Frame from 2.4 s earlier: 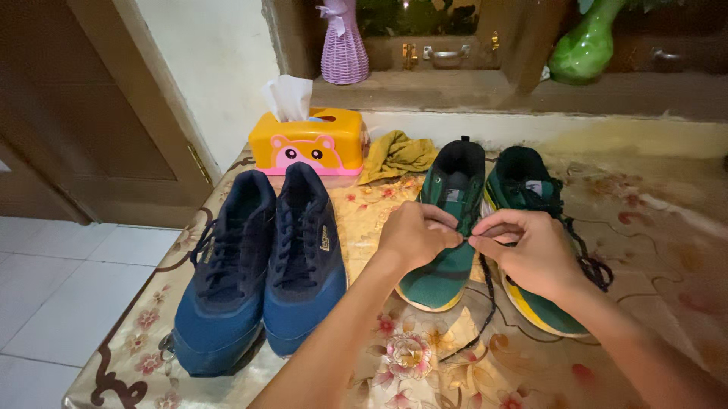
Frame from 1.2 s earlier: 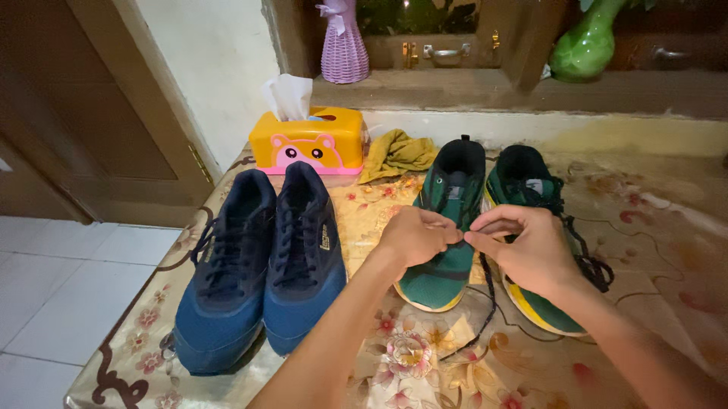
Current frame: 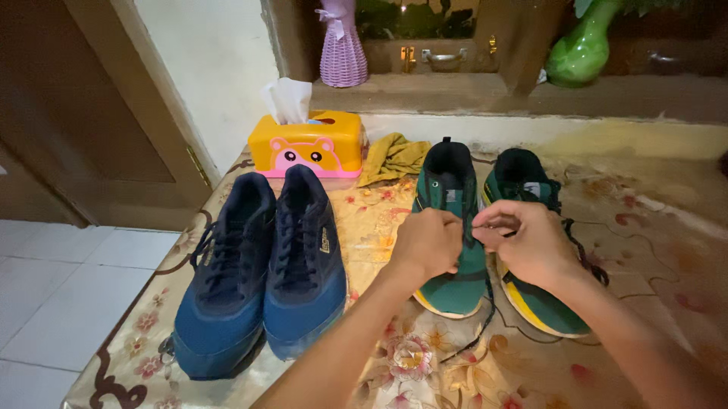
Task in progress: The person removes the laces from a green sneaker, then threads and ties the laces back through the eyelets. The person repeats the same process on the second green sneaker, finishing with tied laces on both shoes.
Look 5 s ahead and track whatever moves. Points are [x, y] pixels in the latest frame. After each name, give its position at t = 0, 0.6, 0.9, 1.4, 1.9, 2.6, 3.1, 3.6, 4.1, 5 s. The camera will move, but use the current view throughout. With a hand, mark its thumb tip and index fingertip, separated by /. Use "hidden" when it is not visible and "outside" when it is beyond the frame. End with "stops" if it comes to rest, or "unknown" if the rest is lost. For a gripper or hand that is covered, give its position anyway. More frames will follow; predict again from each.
black shoelace: [473, 243] [475, 237] [472, 238] [479, 234] [467, 228] [459, 225] [448, 225] [441, 224] [435, 229] [434, 227]
left hand: [457, 230]/[461, 229] [459, 241]/[457, 232] [459, 242]/[451, 228] [466, 235]/[469, 222] [437, 213]/[432, 210] [457, 226]/[431, 220] [441, 234]/[426, 229] [431, 225]/[420, 218] [427, 228]/[410, 222] [427, 227]/[406, 225]
right hand: [476, 235]/[477, 228] [467, 222]/[472, 217] [466, 217]/[488, 219] [482, 214]/[494, 212] [487, 215]/[507, 215] [468, 211]/[465, 204] [462, 219]/[462, 214] [451, 230]/[453, 220] [443, 240]/[442, 232] [435, 233]/[436, 226]

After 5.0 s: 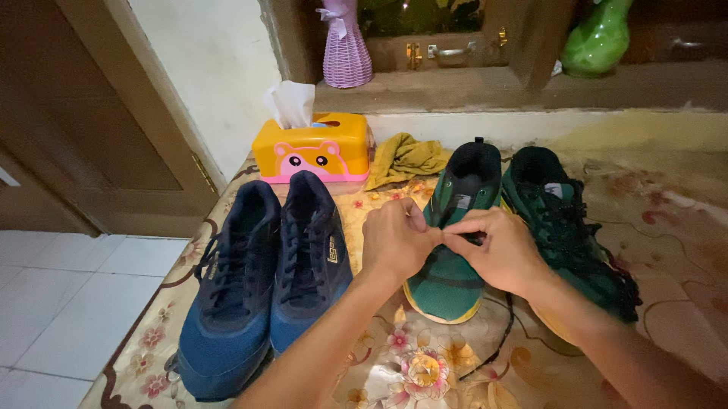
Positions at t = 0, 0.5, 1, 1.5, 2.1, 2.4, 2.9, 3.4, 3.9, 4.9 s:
left hand: [439, 234]/[416, 233] [433, 227]/[416, 221] [426, 230]/[426, 222] [430, 233]/[431, 220] [427, 225]/[425, 214] [410, 214]/[399, 209] [431, 236]/[423, 219] [440, 236]/[429, 235] [423, 211]/[422, 227] [430, 235]/[424, 242]
right hand: [447, 240]/[448, 232] [443, 235]/[446, 230] [439, 233]/[443, 230] [443, 233]/[449, 218] [439, 231]/[443, 209] [434, 248]/[445, 227] [439, 255]/[447, 234] [438, 256]/[446, 231] [441, 251]/[450, 230] [438, 258]/[447, 234]

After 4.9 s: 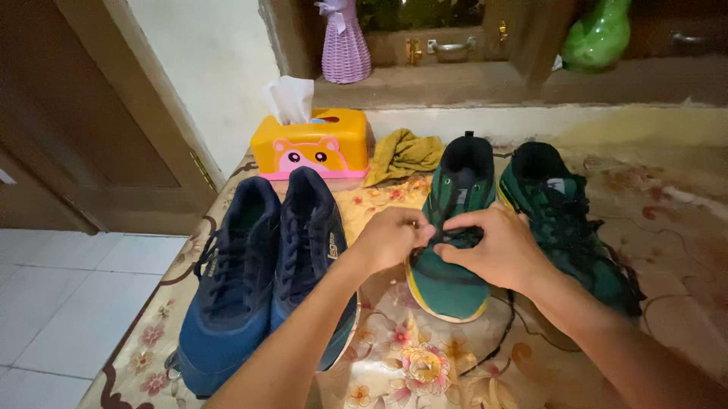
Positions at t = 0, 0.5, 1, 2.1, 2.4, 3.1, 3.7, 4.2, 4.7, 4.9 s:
green sneaker with yellow sole: [457, 228] [458, 230] [458, 229] [458, 231] [458, 228] [450, 341] [450, 341] [450, 341] [445, 257] [454, 236]
black shoelace: [442, 235] [421, 220] [441, 234] [439, 238] [426, 214] [440, 240] [486, 197] [448, 271] [452, 252] [452, 252]
left hand: [432, 232]/[426, 239] [341, 173]/[339, 177] [434, 240]/[418, 202] [427, 234]/[433, 236] [379, 183]/[382, 178] [351, 141]/[352, 137] [449, 146]/[457, 111] [410, 187]/[407, 179] [425, 270]/[411, 234] [429, 253]/[414, 236]
right hand: [440, 256]/[448, 232] [444, 253]/[456, 233] [446, 258]/[455, 233] [444, 255]/[450, 238] [447, 248]/[455, 229] [499, 228]/[506, 196] [519, 132]/[494, 132] [485, 219]/[492, 220] [458, 272]/[466, 256] [460, 256]/[466, 230]

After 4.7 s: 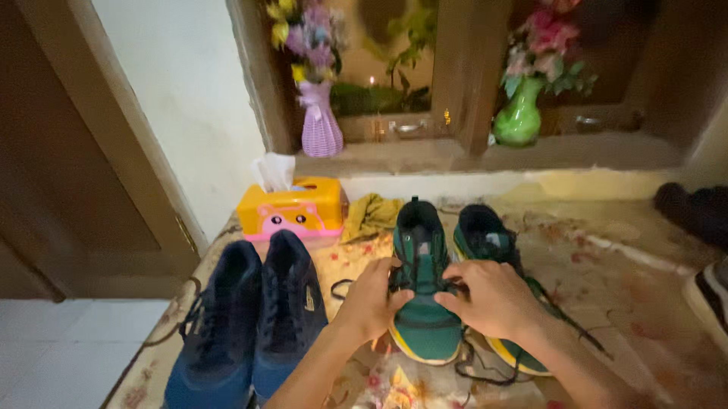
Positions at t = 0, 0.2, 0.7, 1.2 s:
green sneaker with yellow sole: [423, 284] [429, 264] [437, 248] [451, 251]
black shoelace: [425, 289] [425, 289] [430, 256] [409, 236]
left hand: [411, 294]/[397, 260] [414, 278]/[399, 262] [414, 233]/[418, 249] [331, 200]/[340, 212]
right hand: [442, 296]/[449, 279] [442, 280]/[447, 255] [433, 273]/[455, 247] [455, 274]/[481, 259]

